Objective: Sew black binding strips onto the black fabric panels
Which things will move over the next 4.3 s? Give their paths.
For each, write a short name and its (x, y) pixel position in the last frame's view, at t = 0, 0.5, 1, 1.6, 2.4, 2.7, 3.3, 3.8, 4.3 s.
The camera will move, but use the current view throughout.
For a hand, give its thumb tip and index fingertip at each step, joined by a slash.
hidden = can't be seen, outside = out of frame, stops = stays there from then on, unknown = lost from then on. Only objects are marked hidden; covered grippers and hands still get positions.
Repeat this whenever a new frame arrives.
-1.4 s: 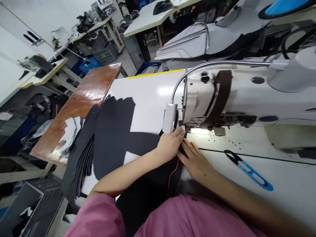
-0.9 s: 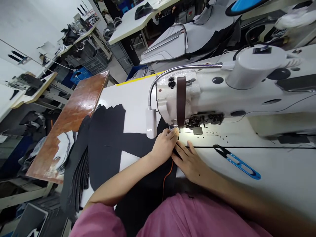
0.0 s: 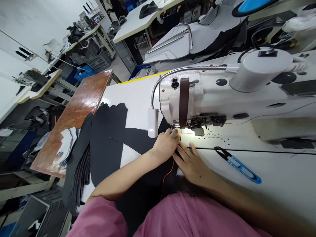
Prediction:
black and gray fabric panel with orange piping: (153, 175) (155, 174) (156, 173) (156, 171) (162, 152) (163, 141) (162, 126) (161, 118) (150, 104)
left hand: (175, 140)/(177, 138) (175, 143)/(178, 133) (178, 143)/(178, 137) (177, 142)/(177, 138) (174, 147)/(178, 139) (173, 146)/(177, 139) (175, 139)/(176, 138) (172, 130)/(177, 132) (174, 128)/(174, 132)
right hand: (183, 160)/(171, 150) (182, 160)/(174, 151) (181, 158)/(174, 149) (180, 156)/(175, 148) (182, 160)/(178, 162) (181, 152)/(178, 152) (178, 157)/(177, 146) (177, 171)/(169, 154) (167, 162)/(163, 140)

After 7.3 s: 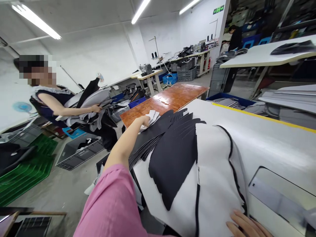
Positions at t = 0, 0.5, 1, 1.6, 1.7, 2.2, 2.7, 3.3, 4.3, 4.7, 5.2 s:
black and gray fabric panel with orange piping: hidden hidden (217, 192) (241, 211) (246, 212) (247, 205) (251, 202) (245, 204) (245, 203) (256, 194) (253, 185)
small black and gray fabric tab: (152, 117) (152, 115) (172, 106) (251, 192) (253, 193) hidden hidden (261, 209) (258, 209) (264, 208) hidden
left hand: (148, 127)/(150, 122) (149, 119)/(146, 117) (169, 113)/(170, 112) (303, 224)/(296, 212) (303, 217)/(302, 214) (307, 216)/(315, 224) (313, 216)/outside outside outside outside (302, 233)/outside

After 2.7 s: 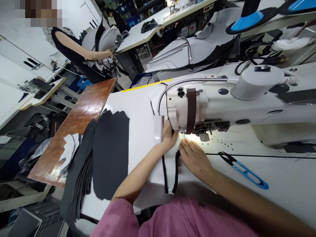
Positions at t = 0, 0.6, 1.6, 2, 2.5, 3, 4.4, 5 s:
black and gray fabric panel with orange piping: (158, 146) (155, 151) (156, 150) (156, 141) (154, 136) (154, 133) (151, 130) (156, 119)
left hand: (175, 129)/(176, 123) (183, 148)/(183, 147) (182, 149)/(184, 149) (178, 142)/(182, 142) (176, 140)/(182, 140) (177, 138)/(182, 139) (178, 144)/(180, 142) (180, 147)/(182, 143)
right hand: (182, 152)/(180, 144) (181, 167)/(178, 157) (180, 167)/(179, 157) (179, 162)/(178, 148) (179, 160)/(178, 144) (179, 159)/(178, 145) (193, 147)/(182, 146) (189, 150)/(182, 151)

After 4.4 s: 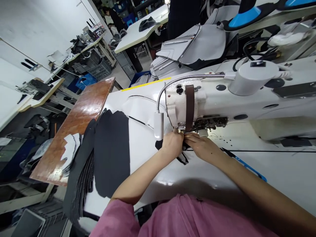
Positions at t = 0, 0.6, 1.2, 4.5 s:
black and gray fabric panel with orange piping: (151, 128) (156, 117) (171, 83) hidden
left hand: (178, 142)/(180, 139) (180, 144)/(182, 140) (172, 136)/(179, 137) (173, 146)/(186, 140)
right hand: (193, 143)/(182, 143) (189, 147)/(182, 148) (199, 143)/(195, 144) (187, 163)/(183, 154)

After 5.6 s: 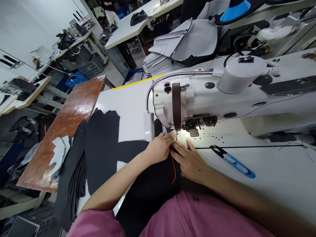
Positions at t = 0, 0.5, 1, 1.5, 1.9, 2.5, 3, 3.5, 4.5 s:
black and gray fabric panel with orange piping: (153, 179) (152, 181) (153, 176) (152, 178) (152, 178) (153, 176) (154, 175) (152, 169) (160, 145)
left hand: (167, 147)/(174, 142) (167, 145)/(173, 143) (168, 143)/(174, 140) (170, 144)/(175, 141) stops
right hand: (179, 159)/(168, 151) (179, 156)/(168, 148) (180, 155)/(168, 145) (178, 158)/(170, 147) (180, 162)/(174, 155) (178, 158)/(175, 157) (176, 158)/(172, 153) (177, 156)/(172, 150) (181, 164)/(176, 163)

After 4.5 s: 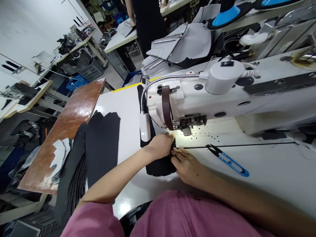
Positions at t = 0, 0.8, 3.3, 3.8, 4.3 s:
black and gray fabric panel with orange piping: (158, 145) (155, 124) hidden hidden (145, 155)
left hand: (169, 144)/(171, 141) (165, 137)/(171, 138) unknown
right hand: (178, 164)/(174, 163) (175, 176)/(167, 157) unknown

